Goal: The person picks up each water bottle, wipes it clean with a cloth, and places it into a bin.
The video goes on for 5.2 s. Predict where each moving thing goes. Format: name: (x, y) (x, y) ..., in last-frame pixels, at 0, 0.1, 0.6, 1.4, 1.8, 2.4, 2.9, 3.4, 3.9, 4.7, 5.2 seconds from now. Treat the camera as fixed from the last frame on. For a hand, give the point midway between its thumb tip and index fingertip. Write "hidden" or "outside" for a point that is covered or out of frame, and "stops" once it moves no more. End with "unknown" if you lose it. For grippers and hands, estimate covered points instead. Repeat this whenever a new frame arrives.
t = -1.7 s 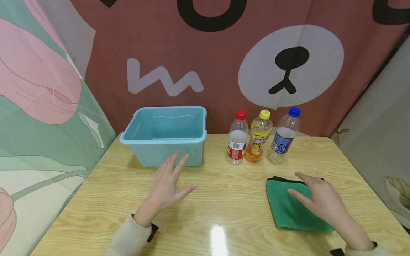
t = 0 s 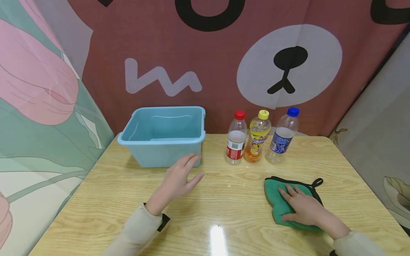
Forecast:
green cloth with black trim: (294, 204) (294, 203) (299, 201) (297, 186) (297, 185) (298, 186) (299, 188) (300, 189) (299, 191) (296, 188) (293, 183)
clear water bottle with red cap and label: (236, 140) (236, 140) (236, 140) (236, 140) (236, 140) (236, 140) (238, 139) (236, 141) (236, 144) (235, 155) (237, 164)
left hand: (203, 166) (205, 164) (212, 158) (227, 144) (232, 134) (237, 129) (240, 128) (239, 129) (239, 133) (238, 145) (241, 154)
right hand: (281, 206) (281, 204) (288, 196) (302, 181) (304, 180) (307, 182) (307, 182) (309, 185) (308, 187) (305, 184) (301, 180)

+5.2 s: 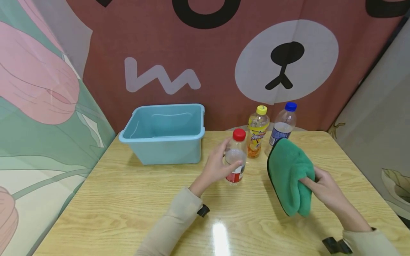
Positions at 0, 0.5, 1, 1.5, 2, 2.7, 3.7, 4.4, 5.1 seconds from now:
green cloth with black trim: (290, 176) (277, 170) (268, 169) (262, 166) (260, 167) (258, 168) (258, 178) (258, 183) (263, 184)
clear water bottle with red cap and label: (236, 159) (238, 164) (240, 167) stops
left hand: (239, 149) (243, 154) stops
right hand: (298, 173) (283, 167) (273, 166) (263, 163) unknown

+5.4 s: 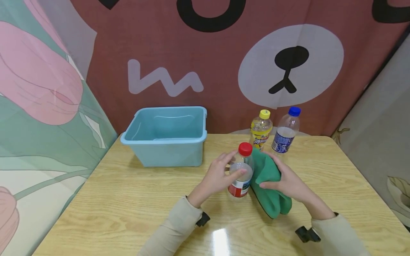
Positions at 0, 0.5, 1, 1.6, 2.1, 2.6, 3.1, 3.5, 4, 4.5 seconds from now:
green cloth with black trim: (270, 183) (268, 176) (267, 175) (263, 177) (263, 179) (263, 184) (262, 189) (264, 190) (267, 189) (269, 182)
right hand: (262, 167) (260, 161) (255, 159) (250, 162) (249, 163) (249, 166) (249, 170) (251, 172) (256, 169) (258, 163)

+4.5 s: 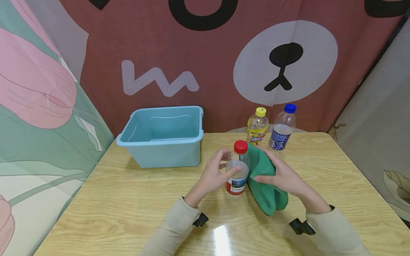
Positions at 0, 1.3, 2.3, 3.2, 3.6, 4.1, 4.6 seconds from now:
green cloth with black trim: (266, 180) (262, 176) (260, 185) (260, 190) (262, 188) (265, 181) (265, 177)
right hand: (255, 161) (248, 159) (246, 164) (246, 169) (249, 167) (253, 161) (251, 158)

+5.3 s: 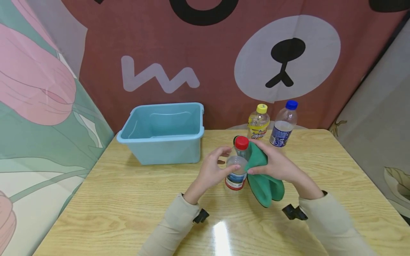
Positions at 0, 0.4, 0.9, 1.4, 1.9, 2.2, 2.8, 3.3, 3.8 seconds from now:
green cloth with black trim: (261, 174) (260, 176) (261, 184) (263, 187) (266, 185) (267, 181) (268, 173) (265, 175) (263, 178)
right hand: (248, 155) (246, 156) (247, 164) (248, 166) (254, 165) (256, 163) (255, 156) (250, 155) (245, 157)

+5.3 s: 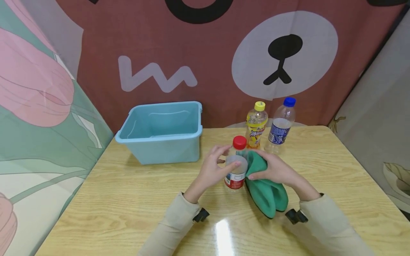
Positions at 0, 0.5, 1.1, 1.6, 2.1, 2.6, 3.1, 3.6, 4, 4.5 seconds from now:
green cloth with black trim: (265, 184) (267, 178) (268, 172) (268, 171) (266, 171) (262, 173) (262, 178) (261, 185) (263, 184) (266, 180)
right hand: (250, 162) (253, 157) (251, 152) (247, 151) (244, 154) (244, 155) (244, 159) (245, 165) (247, 164) (252, 160)

